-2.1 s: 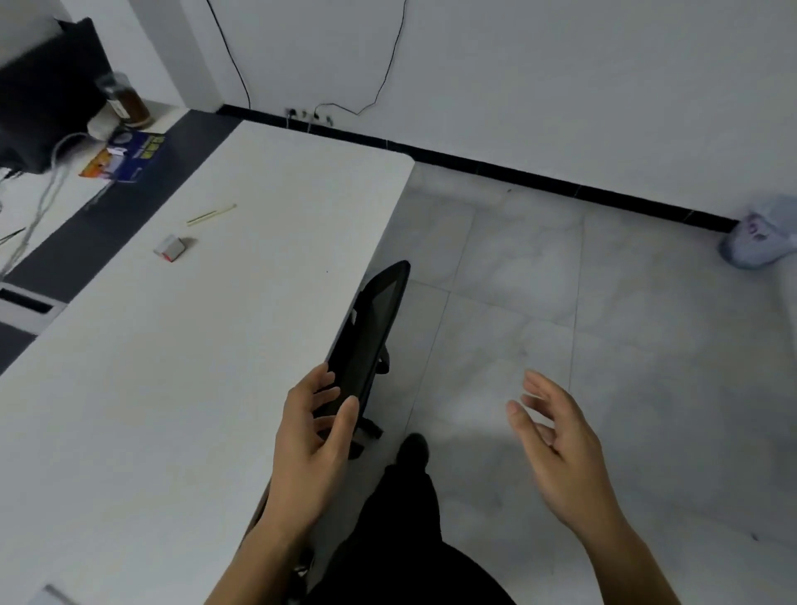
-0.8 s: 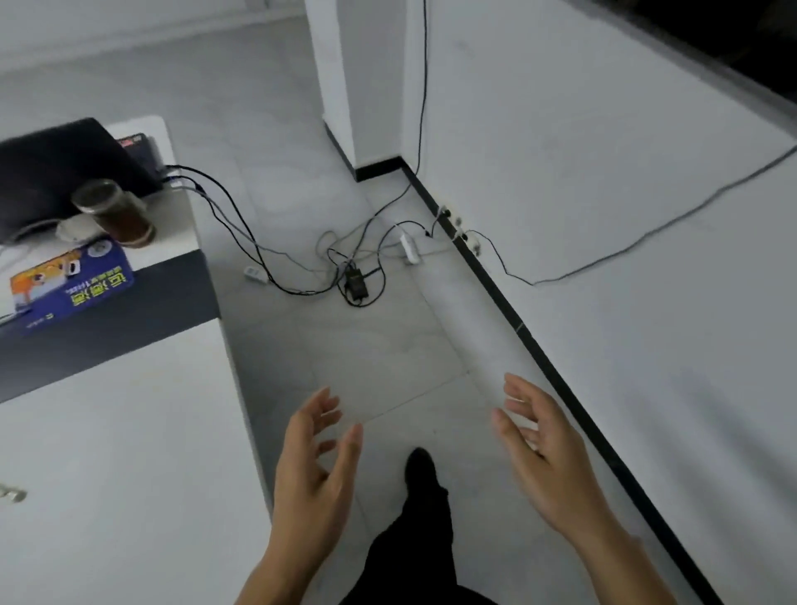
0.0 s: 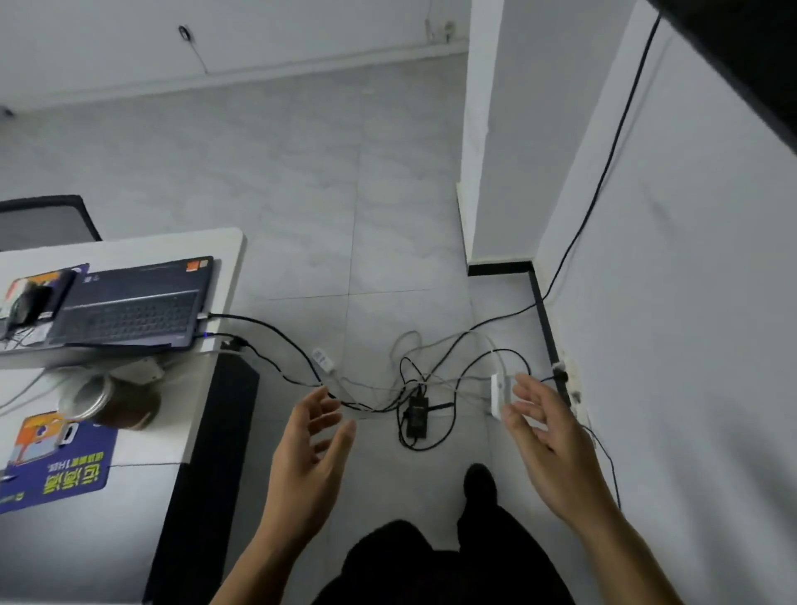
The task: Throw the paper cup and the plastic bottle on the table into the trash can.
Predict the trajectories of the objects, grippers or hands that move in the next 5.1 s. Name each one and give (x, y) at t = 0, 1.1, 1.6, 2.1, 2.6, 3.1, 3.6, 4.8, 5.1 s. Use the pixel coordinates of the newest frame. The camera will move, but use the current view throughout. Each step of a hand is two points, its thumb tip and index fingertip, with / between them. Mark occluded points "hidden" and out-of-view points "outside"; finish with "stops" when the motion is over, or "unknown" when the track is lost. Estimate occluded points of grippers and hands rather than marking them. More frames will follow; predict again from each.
left hand: (349, 422)/(331, 385) (164, 98)/(147, 99) (113, 79)/(91, 77) (3, 95)/outside outside outside outside outside outside
right hand: (508, 411)/(513, 373) (228, 71)/(229, 68) (136, 47)/(128, 48) (21, 66)/(11, 66) outside outside outside outside outside

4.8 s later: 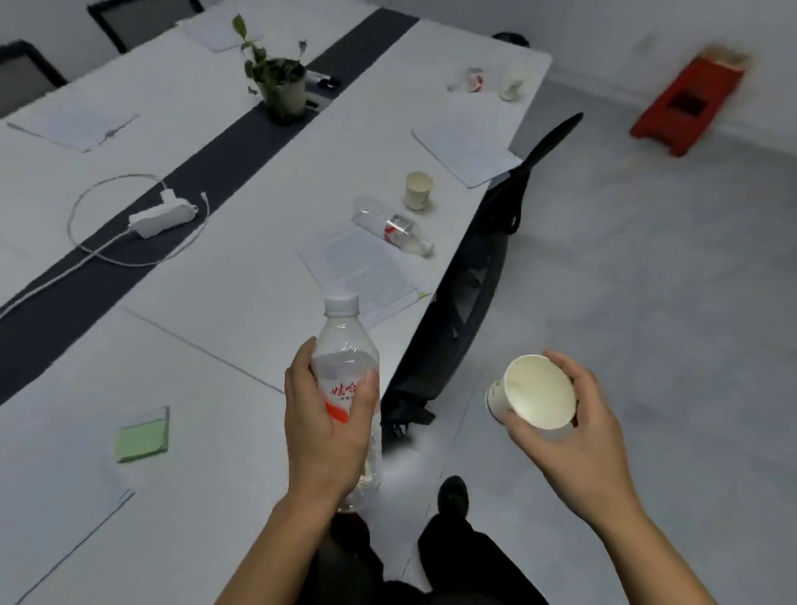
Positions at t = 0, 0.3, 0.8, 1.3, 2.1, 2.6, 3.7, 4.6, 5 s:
clear plastic bottle with red label: (345, 389) (565, 309) (726, 154) (679, 30) outside outside outside (504, 27) (509, 28)
white paper cup: (533, 393) (714, 380) (796, 227) (744, 88) outside outside outside (515, 37) (515, 39)
left hand: (371, 379)/(322, 336) (590, 294)/(563, 256) (747, 150)/(735, 123) (693, 23)/(690, 2) outside outside outside (505, 15)/(493, 20) outside
right hand: (498, 413)/(542, 356) (699, 382)/(761, 351) outside (743, 71)/(773, 52) outside outside outside (518, 24)/(522, 25) outside

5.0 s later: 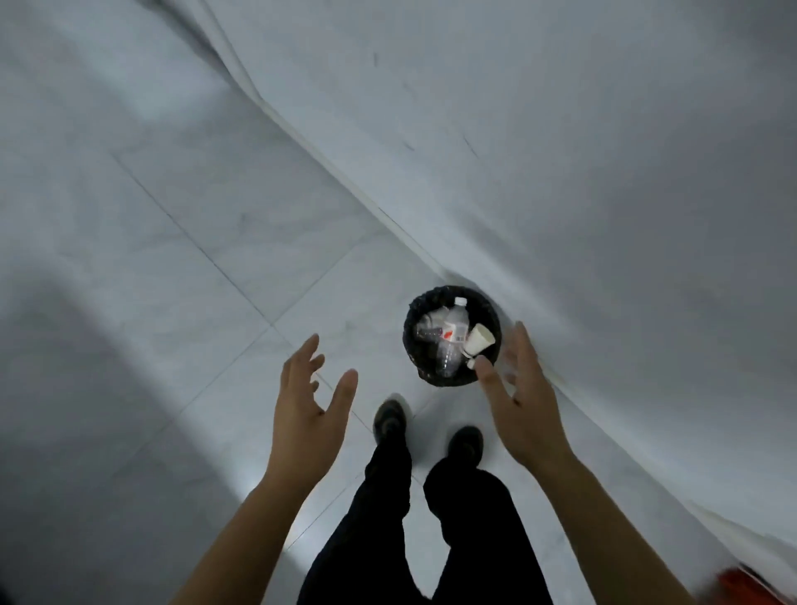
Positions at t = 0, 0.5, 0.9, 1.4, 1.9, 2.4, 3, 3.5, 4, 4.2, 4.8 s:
left hand: (352, 373)/(320, 336) outside unknown
right hand: (481, 359)/(511, 316) outside outside unknown

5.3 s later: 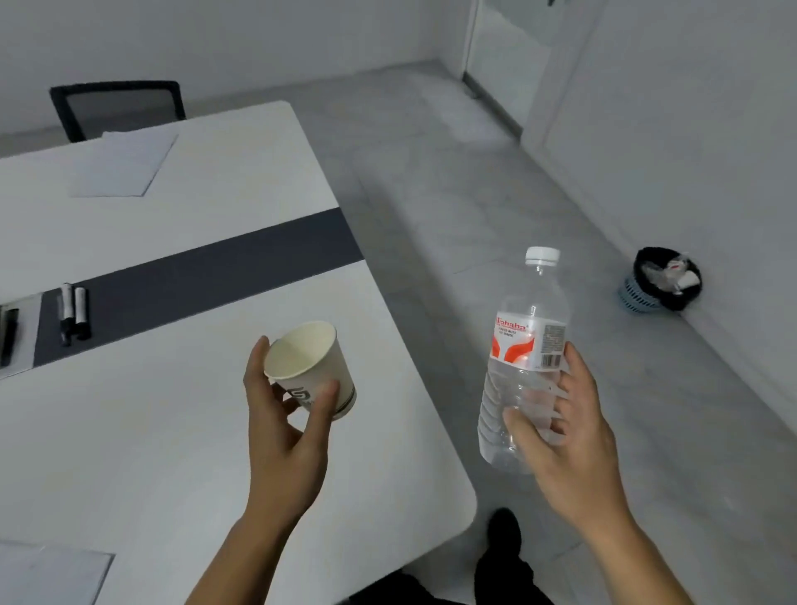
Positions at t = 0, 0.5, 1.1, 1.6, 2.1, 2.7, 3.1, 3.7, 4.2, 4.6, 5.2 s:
clear plastic bottle with red label: (526, 362) outside outside outside outside (702, 272) (694, 264) (691, 269) (691, 269) (691, 269) hidden
white paper cup: (310, 369) (716, 348) outside outside (786, 169) (664, 250) (664, 251) (661, 250) (661, 250) (661, 250) hidden
left hand: (329, 390)/(270, 339) (765, 377)/(699, 314) outside outside outside/(775, 160) (669, 253)/(657, 242) (663, 260)/(656, 244) (675, 250)/(663, 245) outside/(794, 89) outside outside
right hand: (505, 415)/(555, 342) outside outside outside outside (689, 274)/(711, 276) (681, 269)/(706, 268) (713, 257)/(720, 260) outside outside outside

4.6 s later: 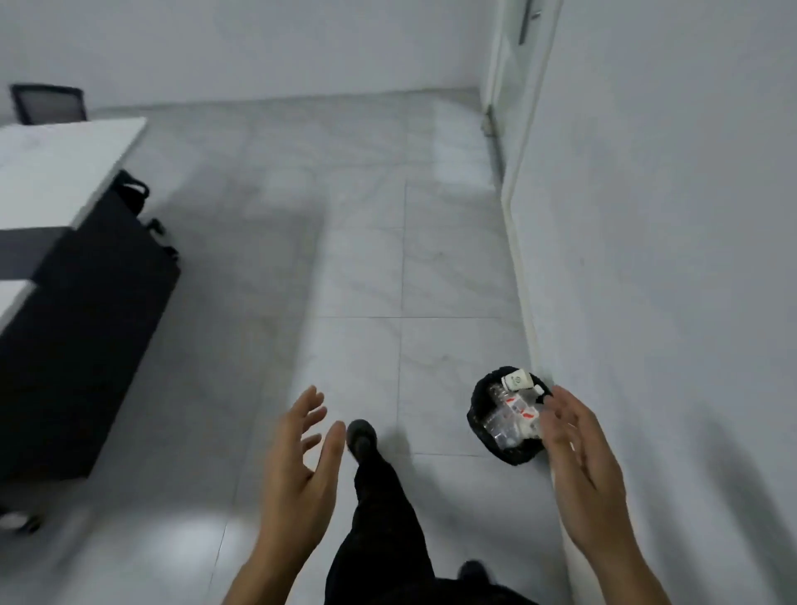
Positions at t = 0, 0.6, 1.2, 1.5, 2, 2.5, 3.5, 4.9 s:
left hand: (341, 429)/(322, 390) outside unknown
right hand: (544, 423)/(544, 388) outside outside outside outside outside outside outside

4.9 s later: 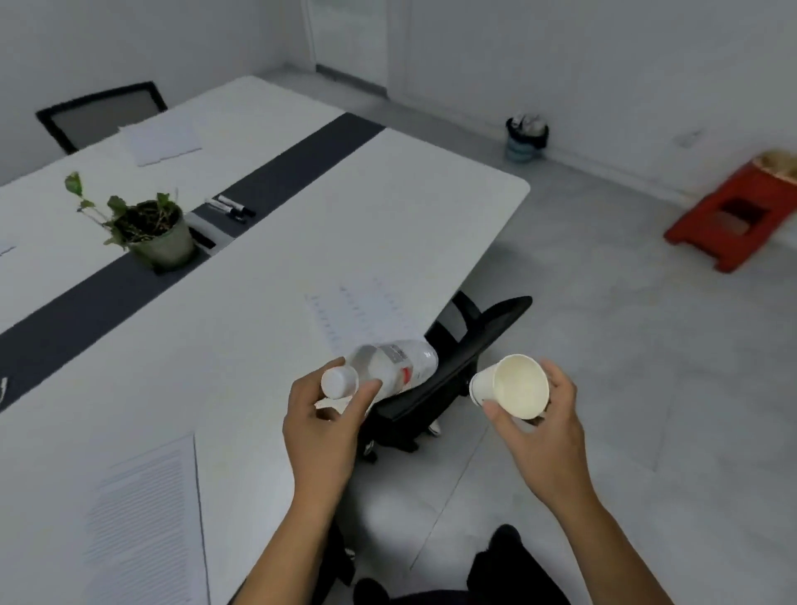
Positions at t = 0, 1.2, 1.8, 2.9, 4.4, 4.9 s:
clear plastic bottle with red label: (384, 369) (649, 128) (667, 48) (594, 7) (522, 116) (520, 122)
white paper cup: (512, 387) (746, 156) (732, 72) (634, 14) (549, 128) (545, 132)
left hand: (374, 384)/(348, 364) (667, 108)/(654, 99) (680, 27)/(670, 23) outside (529, 105)/(521, 116) (525, 110)/(514, 127)
right hand: (485, 408)/(534, 366) (736, 161)/(762, 139) (727, 68)/(745, 59) (632, 8)/(639, 5) (544, 120)/(552, 124) (547, 126)/(552, 128)

